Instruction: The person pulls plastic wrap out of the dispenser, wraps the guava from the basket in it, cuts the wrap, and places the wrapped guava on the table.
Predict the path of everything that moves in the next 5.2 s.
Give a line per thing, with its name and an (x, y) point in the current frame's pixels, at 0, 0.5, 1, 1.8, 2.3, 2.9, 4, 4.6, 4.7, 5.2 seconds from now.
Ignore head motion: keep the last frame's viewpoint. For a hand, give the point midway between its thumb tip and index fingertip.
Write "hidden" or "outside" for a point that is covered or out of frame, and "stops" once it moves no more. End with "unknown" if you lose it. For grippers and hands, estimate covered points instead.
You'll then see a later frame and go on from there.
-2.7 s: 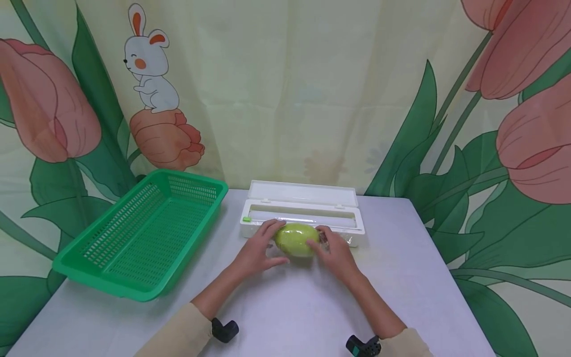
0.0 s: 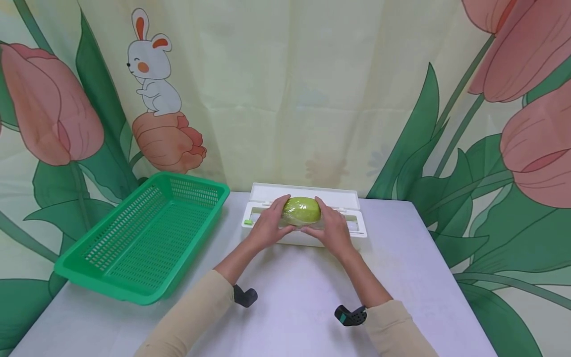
green guava: (302, 211) (300, 208) (301, 205) (301, 198) (302, 202) (302, 208) stops
left hand: (296, 212) (293, 209) (295, 204) (294, 200) (292, 204) (296, 207) (300, 213) (295, 212) stops
right hand: (312, 213) (316, 212) (317, 205) (316, 201) (314, 207) (312, 208) (312, 211) (311, 209) (311, 208) (318, 217)

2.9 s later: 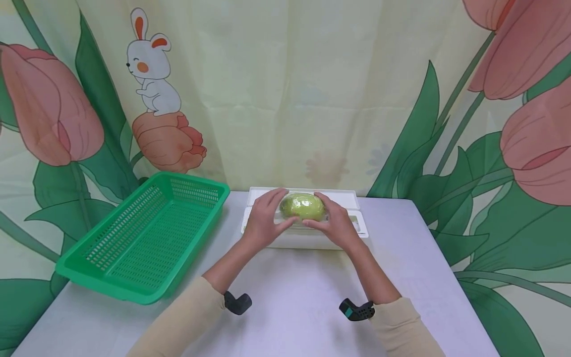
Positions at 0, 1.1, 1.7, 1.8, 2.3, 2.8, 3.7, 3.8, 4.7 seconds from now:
green guava: (302, 207) (303, 212) (302, 209) (302, 209) (301, 211) (302, 209) (303, 199) (303, 198) (304, 193)
right hand: (312, 208) (312, 210) (311, 208) (311, 207) (318, 216) (318, 214) (320, 205) (320, 204) (322, 197)

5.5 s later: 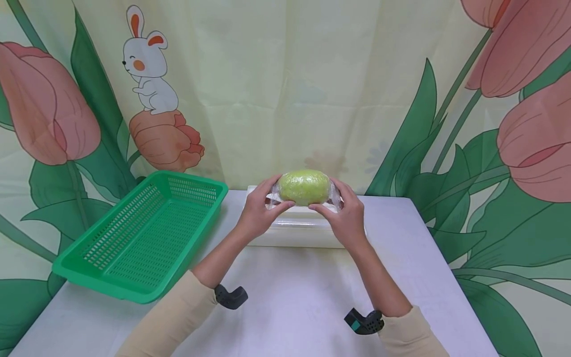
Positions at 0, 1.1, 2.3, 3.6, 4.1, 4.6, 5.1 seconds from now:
green guava: (305, 186) (306, 183) (307, 192) (297, 200) (297, 198) (313, 199) (310, 204)
clear plastic wrap: (304, 201) (305, 200) (304, 205) (303, 209) (301, 209) (306, 210) (304, 213)
left hand: (292, 190) (292, 186) (277, 185) (294, 201) (294, 200) (289, 196) (284, 204)
right hand: (322, 193) (326, 189) (327, 193) (333, 198) (330, 193) (323, 192) (319, 197)

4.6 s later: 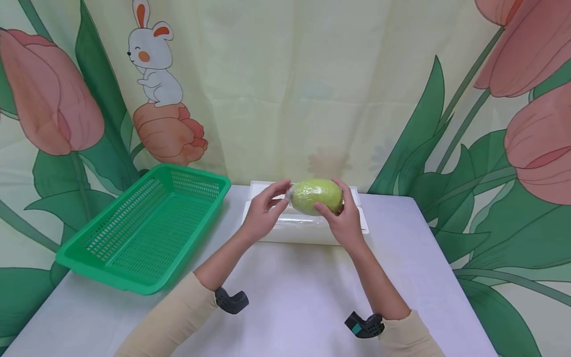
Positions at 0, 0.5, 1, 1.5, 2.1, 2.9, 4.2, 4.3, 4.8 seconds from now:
green guava: (317, 196) (314, 201) (316, 203) (315, 198) (314, 199) (310, 192) (305, 204) stops
left hand: (293, 193) (288, 200) (290, 195) (291, 193) (302, 201) (299, 197) (292, 207) stops
right hand: (327, 190) (324, 194) (325, 197) (327, 191) (326, 194) (328, 195) (320, 211) (320, 211) (318, 206)

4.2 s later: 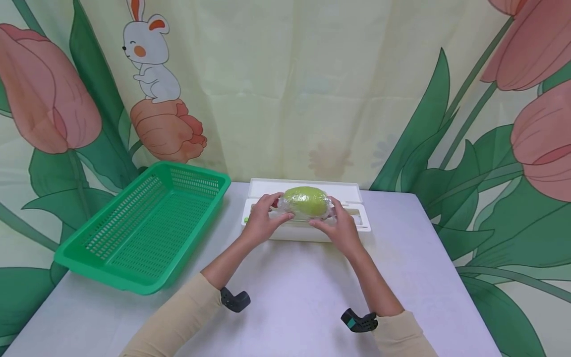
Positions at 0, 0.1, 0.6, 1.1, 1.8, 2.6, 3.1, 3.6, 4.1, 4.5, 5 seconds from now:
green guava: (305, 202) (305, 202) (303, 204) (303, 203) (305, 198) (306, 194) (308, 191) (309, 189) (311, 187) (313, 184) (315, 183)
clear plastic wrap: (305, 210) (305, 210) (303, 211) (303, 211) (304, 207) (305, 204) (306, 202) (307, 201) (309, 200) stops
left hand: (293, 206) (293, 206) (292, 204) (293, 203) (294, 199) (294, 195) (295, 193) (295, 192) (296, 189) stops
right hand: (321, 209) (321, 209) (319, 204) (319, 203) (321, 199) (323, 195) (325, 192) (327, 190) (330, 188) (332, 186) (334, 185)

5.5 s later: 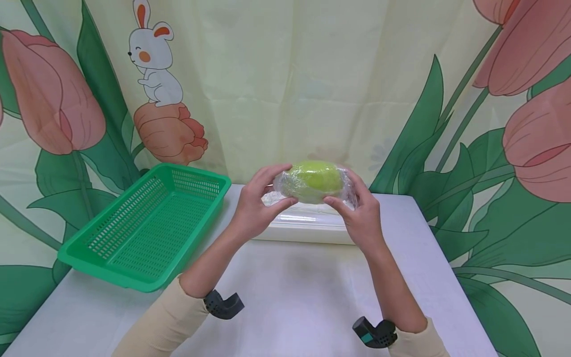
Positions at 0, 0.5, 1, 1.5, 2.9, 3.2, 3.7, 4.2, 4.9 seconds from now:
green guava: (315, 180) (317, 181) (310, 192) (309, 202) (302, 208) (301, 209) (300, 205) (300, 202) (302, 194)
clear plastic wrap: (312, 197) (313, 197) (309, 203) (307, 208) (302, 212) (301, 213) (300, 210) (300, 208) (302, 203)
left hand: (297, 184) (295, 185) (293, 190) (290, 189) (295, 208) (296, 210) (292, 204) (290, 202) (290, 195)
right hand: (336, 183) (335, 184) (324, 199) (323, 207) (314, 210) (313, 208) (318, 207) (316, 204) (319, 196)

